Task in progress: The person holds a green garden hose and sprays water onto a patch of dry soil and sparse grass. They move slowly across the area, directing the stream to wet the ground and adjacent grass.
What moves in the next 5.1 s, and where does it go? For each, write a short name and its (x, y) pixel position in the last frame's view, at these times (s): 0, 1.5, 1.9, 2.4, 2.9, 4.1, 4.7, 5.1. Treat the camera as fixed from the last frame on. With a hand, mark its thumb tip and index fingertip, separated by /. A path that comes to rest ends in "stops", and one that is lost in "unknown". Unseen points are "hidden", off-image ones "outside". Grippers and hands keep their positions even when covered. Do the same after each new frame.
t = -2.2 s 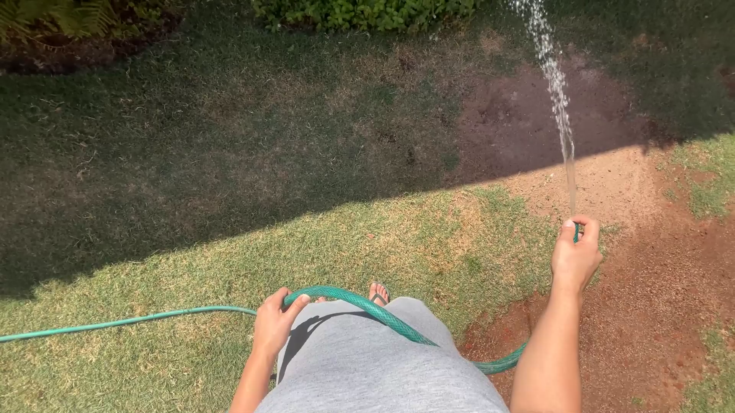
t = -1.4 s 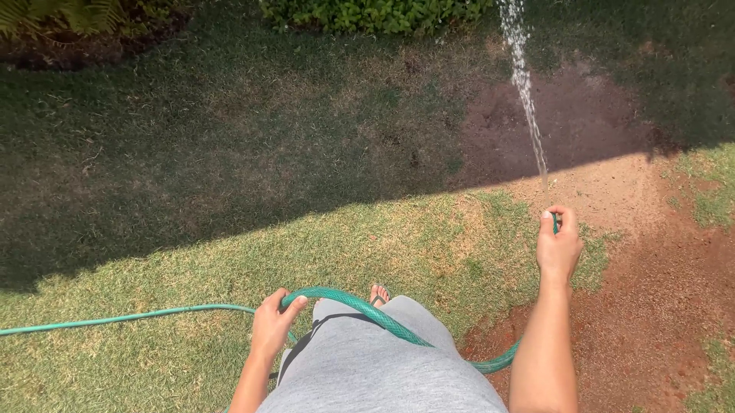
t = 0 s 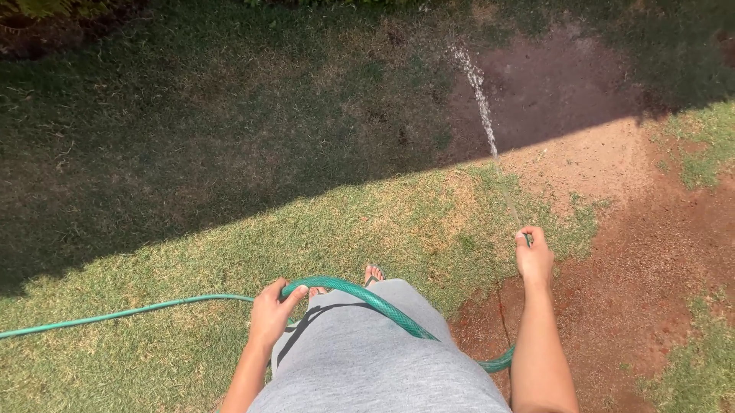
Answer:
green garden hose: (367, 297) (391, 298) (396, 290) (396, 287) (396, 291) (405, 292) (408, 292) (412, 292)
left hand: (306, 287)/(289, 303) (328, 295)/(313, 310) (332, 290)/(317, 307) (334, 288)/(320, 305) (332, 291)/(318, 308) (347, 286)/(329, 302) stops
right hand: (518, 236)/(517, 233) (510, 244)/(505, 241) (511, 221)/(508, 219) (512, 225)/(508, 222) (519, 221)/(516, 218) (526, 266)/(523, 265) (537, 265)/(533, 264) (553, 254)/(550, 250)

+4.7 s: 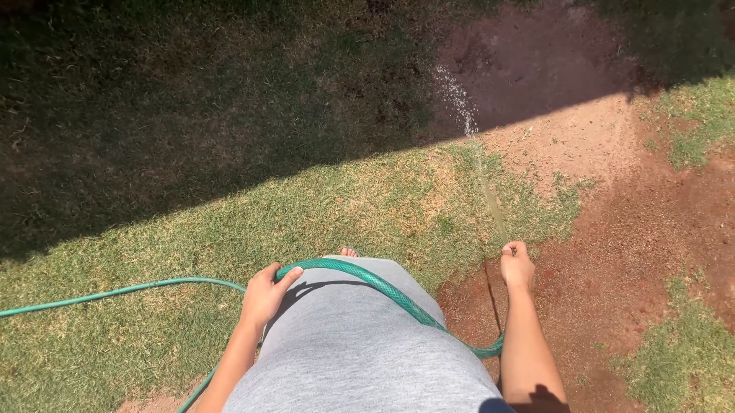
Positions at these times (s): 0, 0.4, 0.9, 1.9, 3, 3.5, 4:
green garden hose: (367, 276) (369, 277) (370, 279) (375, 275) (379, 277) (379, 283) (374, 298)
right hand: (503, 248)/(500, 247) (518, 237)/(515, 234) (531, 221)/(528, 218) (547, 230)/(546, 224) (569, 245)/(567, 242) (520, 244)/(517, 242) (554, 276)/(551, 271)

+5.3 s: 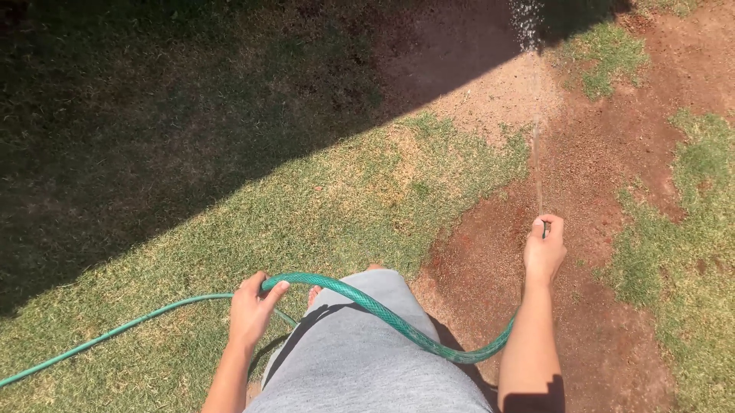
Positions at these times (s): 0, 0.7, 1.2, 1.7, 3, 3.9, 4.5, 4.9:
green garden hose: (365, 302) (393, 293) (401, 291) (407, 287) (399, 288) stops
left hand: (288, 284)/(274, 297) (316, 280)/(297, 299) (329, 280)/(306, 297) (337, 276)/(314, 292) (325, 276)/(309, 291) (339, 279)/(316, 295) (337, 280)/(317, 294) (332, 281)/(314, 294)
right hand: (541, 225)/(536, 222) (531, 212)/(526, 210) (576, 215)/(574, 211) (613, 221)/(612, 218) (581, 195)/(578, 190) (588, 242)/(586, 240) (568, 232)/(566, 230) (536, 226)/(533, 224)

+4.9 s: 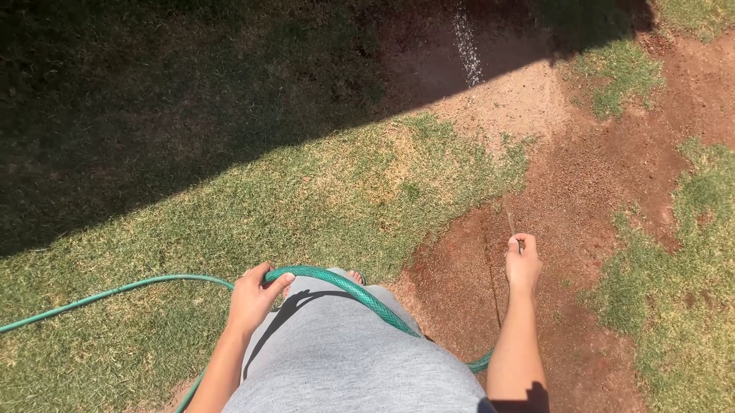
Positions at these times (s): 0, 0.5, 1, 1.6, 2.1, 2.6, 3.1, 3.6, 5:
right hand: (513, 243)/(511, 240) (489, 243)/(487, 240) (519, 246)/(518, 244) (561, 255)/(561, 253) (573, 263)/(573, 262) (531, 254)/(531, 250) (488, 245)/(486, 241) (490, 248)/(487, 245) (566, 265)/(566, 264)

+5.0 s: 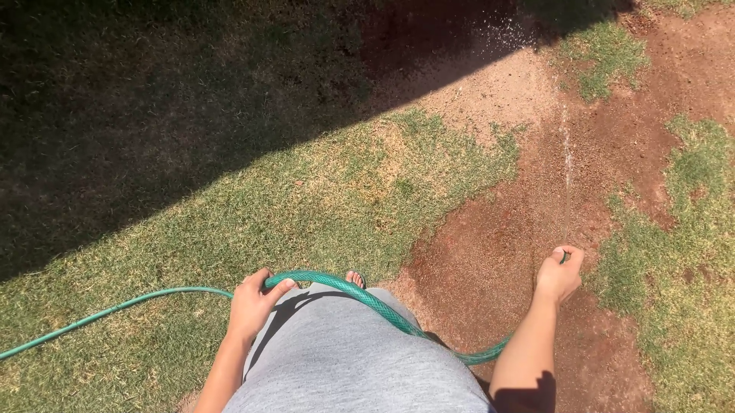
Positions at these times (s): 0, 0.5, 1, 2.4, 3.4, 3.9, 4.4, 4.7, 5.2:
green garden hose: (363, 296) (361, 299) (353, 302) (337, 330) (395, 381) (387, 388) (380, 389) (383, 388) (382, 383)
left hand: (292, 282)/(274, 293) (290, 284)/(273, 295) (281, 287)/(265, 298) (268, 296)/(246, 306) (326, 359)/(300, 369) (320, 381)/(298, 388) (316, 386)/(295, 390) (319, 383)/(298, 386) (321, 379)/(301, 381)
right hand: (561, 250)/(560, 249) (555, 238)/(556, 235) (515, 224)/(515, 220) (556, 312)/(555, 308) (571, 323)/(569, 319) (518, 311)/(515, 310) (492, 319)/(487, 314) (507, 316)/(504, 310) (503, 325)/(498, 321)

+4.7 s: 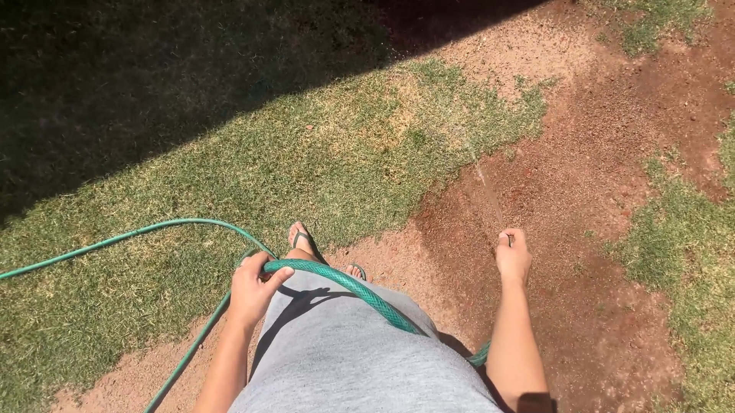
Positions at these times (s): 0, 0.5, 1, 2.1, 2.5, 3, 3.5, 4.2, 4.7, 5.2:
green garden hose: (358, 289) (359, 287) (369, 290) (372, 288) (374, 291) (378, 304) (356, 327) (340, 408) outside outside
left hand: (292, 270)/(273, 274) (295, 268)/(277, 272) (305, 267)/(287, 270) (311, 263)/(291, 269) (313, 266)/(293, 271) (319, 275)/(296, 279) (299, 307)/(279, 307) (276, 402)/(255, 395) (295, 410)/(274, 399) (336, 402)/(314, 395)
right hand: (499, 236)/(496, 232) (494, 248)/(491, 245) (536, 253)/(536, 250) (563, 264)/(562, 260) (588, 277)/(588, 274) (604, 302)/(603, 299) (542, 299)/(542, 294) (484, 331)/(482, 325) (545, 361)/(544, 355) (617, 379)/(615, 374)

